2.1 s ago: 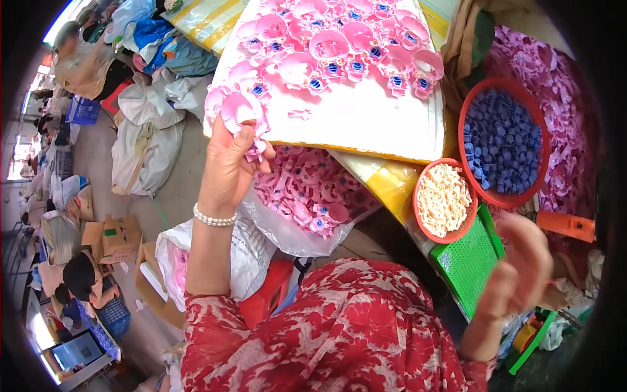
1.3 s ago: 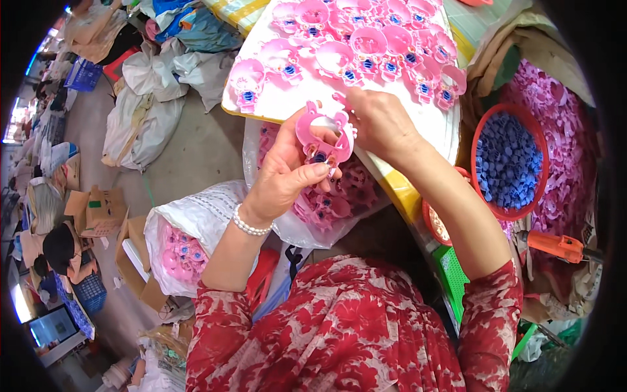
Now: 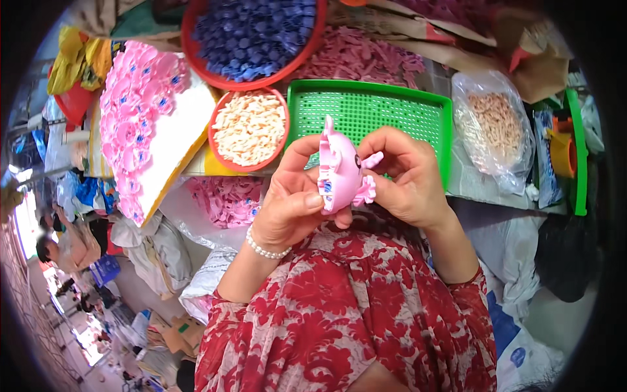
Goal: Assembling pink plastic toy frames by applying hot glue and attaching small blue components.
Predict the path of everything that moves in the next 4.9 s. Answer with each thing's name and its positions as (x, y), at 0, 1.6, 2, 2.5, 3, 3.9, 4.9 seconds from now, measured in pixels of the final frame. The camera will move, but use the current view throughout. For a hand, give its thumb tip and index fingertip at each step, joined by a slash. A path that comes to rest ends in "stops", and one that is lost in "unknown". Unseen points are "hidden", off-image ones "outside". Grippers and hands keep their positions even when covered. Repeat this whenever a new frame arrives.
pink bear-shaped toy frame: (340, 171) (353, 179) (359, 193) (363, 199) (367, 194) (378, 176) (363, 166)
small pink plastic toy limb: (372, 160) (431, 150) (412, 165) (400, 182) (398, 172) (399, 154) (385, 164)
left hand: (318, 200)/(325, 134) (304, 181)/(373, 146) (348, 166)/(372, 162) (353, 168)/(371, 175) (333, 165)/(373, 168) (360, 179)/(372, 147) (345, 170)/(356, 141)
right hand: (359, 177)/(358, 159) (414, 158)/(426, 151) (398, 178)/(401, 155) (391, 192)/(396, 171) (394, 185)/(396, 163) (396, 168)/(395, 159) (388, 163)/(380, 158)

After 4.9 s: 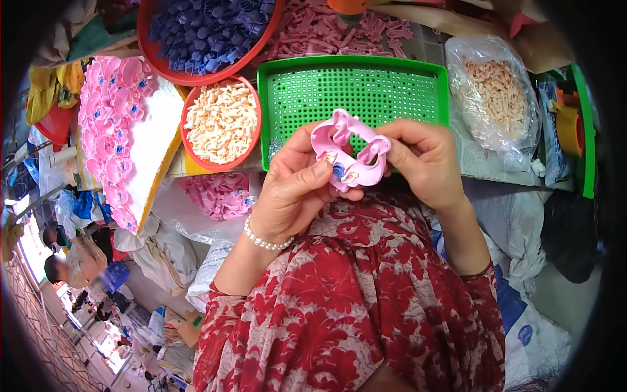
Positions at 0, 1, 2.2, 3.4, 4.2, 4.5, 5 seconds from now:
pink bear-shaped toy frame: (349, 152) (328, 127) (309, 119) (260, 111) (313, 95) (314, 94) (317, 92)
orange electric screwdriver: (348, 6) (348, 6) (348, 6) outside (464, 54) (458, 58) (459, 59)
left hand: (327, 161)/(339, 123) (313, 144)/(326, 115) (300, 143)/(321, 116) (263, 131)/(270, 110) (320, 124)/(317, 103) (320, 121)/(319, 101) (321, 127)/(317, 98)
right hand: (378, 144)/(369, 140) (337, 156)/(347, 122) (319, 181)/(331, 71) (335, 7)/outside (445, 62)/(400, 25) (452, 65)/(397, 30) (456, 67)/(397, 29)

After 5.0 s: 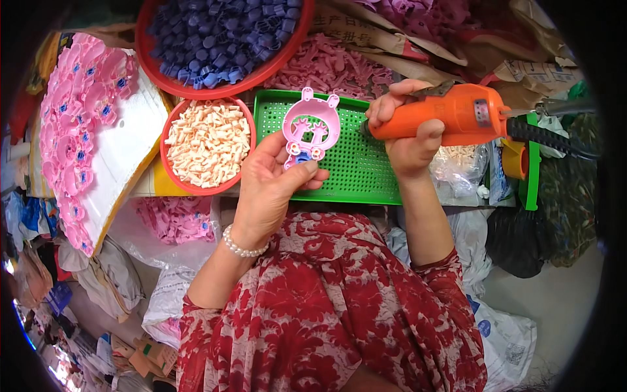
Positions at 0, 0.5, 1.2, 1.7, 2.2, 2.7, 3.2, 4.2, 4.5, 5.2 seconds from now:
pink bear-shaped toy frame: (311, 127) (319, 129) (322, 129) (322, 127) (322, 130) (325, 132) (327, 133) (329, 134) (324, 128) (203, 215)
orange electric screwdriver: (438, 116) (477, 185) (444, 178) (472, 199) (452, 165) (448, 163) (469, 179) (440, 175) (425, 174) (481, 215)
right hand: (445, 132)/(394, 85) (522, 251)/(460, 116) (476, 233)/(390, 114) (501, 261)/(437, 135) (461, 189)/(411, 123) (453, 186)/(408, 121) (489, 216)/(433, 125) (479, 225)/(391, 114) (455, 219)/(367, 123) (516, 286)/(478, 162)

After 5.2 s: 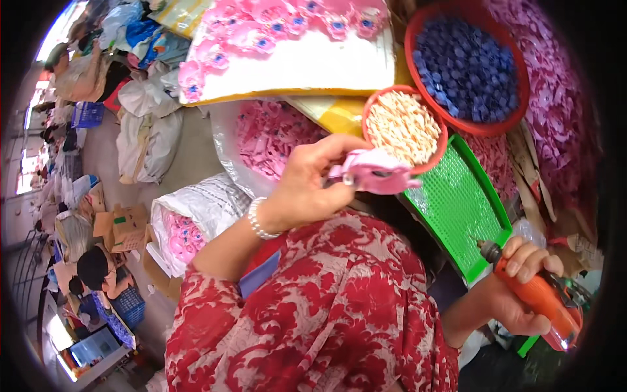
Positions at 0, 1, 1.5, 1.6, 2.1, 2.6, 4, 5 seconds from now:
orange electric screwdriver: (537, 292) (526, 263) (527, 257) (527, 257) (526, 253) (543, 271) (529, 264) (529, 289)
pink bear-shaped toy frame: (191, 80) (197, 81) (202, 77) (203, 76) (207, 74) (228, 68) (471, 209) (479, 216)
left hand: (353, 180)/(364, 145) (199, 81)/(197, 95) (209, 85)/(199, 84) (209, 85)/(198, 82) (213, 83)/(204, 78) (246, 88)/(247, 67) (457, 231)/(460, 210) (464, 236)/(471, 218)
right hand: (536, 342)/(554, 257) (531, 287)/(527, 222) (529, 277)/(524, 214) (529, 275)/(523, 213) (528, 268)/(520, 209) (541, 299)/(541, 228) (529, 273)/(524, 225) (516, 337)/(536, 249)

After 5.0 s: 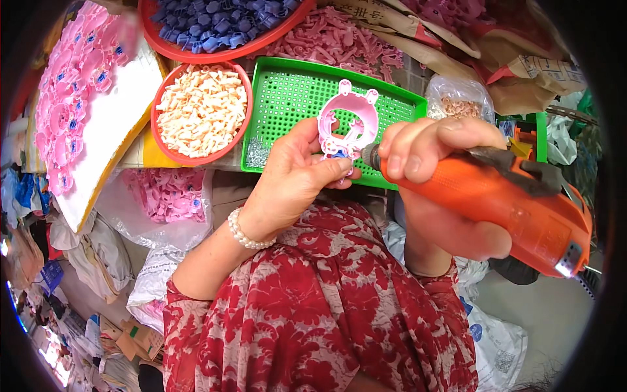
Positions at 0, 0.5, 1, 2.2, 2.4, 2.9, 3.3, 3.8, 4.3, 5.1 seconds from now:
orange electric screwdriver: (485, 200) (479, 205) (469, 170) (484, 186) (500, 211) (479, 226) (471, 213) (471, 211) (486, 223) (509, 242)
pink bear-shaped toy frame: (348, 125) (342, 126) (338, 117) (346, 131) (350, 133) (354, 132) (353, 131) (352, 131) (352, 132) (348, 148)
left hand: (351, 159)/(350, 129) (347, 159)/(342, 131) (345, 153)/(339, 120) (348, 165)/(343, 134) (352, 165)/(346, 134) (353, 166)/(349, 140) (353, 166)/(350, 142) (352, 166)/(350, 142) (352, 167)/(350, 143) (337, 183)/(332, 160)
right hand: (500, 275)/(459, 127) (492, 270)/(443, 136) (480, 195)/(436, 119) (499, 225)/(461, 127) (516, 268)/(487, 145) (495, 303)/(468, 150) (486, 280)/(443, 136) (494, 275)/(444, 132) unknown

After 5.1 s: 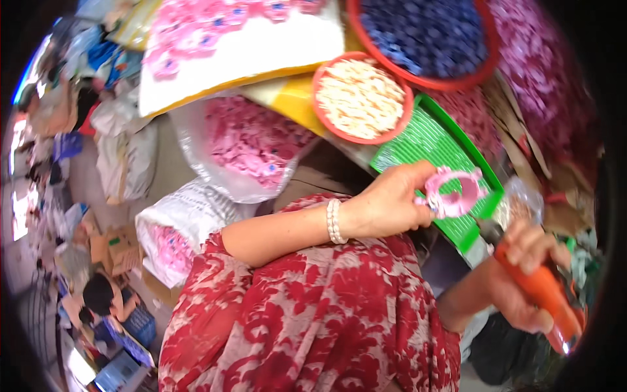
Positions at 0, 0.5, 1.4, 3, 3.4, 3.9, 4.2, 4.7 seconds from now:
orange electric screwdriver: (537, 284) (530, 259) (523, 229) (517, 221) (520, 226) (539, 237) (528, 229) (524, 228)
pink bear-shaped toy frame: (164, 64) (164, 64) (159, 64) (159, 69) (159, 74) (411, 184) (448, 180) (455, 176)
left hand: (434, 213)/(436, 194) (245, 138)/(235, 114) (168, 62)/(161, 76) (172, 75)/(162, 69) (179, 85)/(172, 70) (396, 215)/(410, 172) (439, 209)/(443, 184) (447, 204)/(449, 178)
right hand: (530, 346)/(564, 246) (532, 296)/(533, 202) (524, 246)/(511, 182) (515, 235)/(505, 176) (519, 239)/(507, 182) (537, 250)/(522, 191) (527, 233)/(515, 187) (522, 232)/(509, 187)

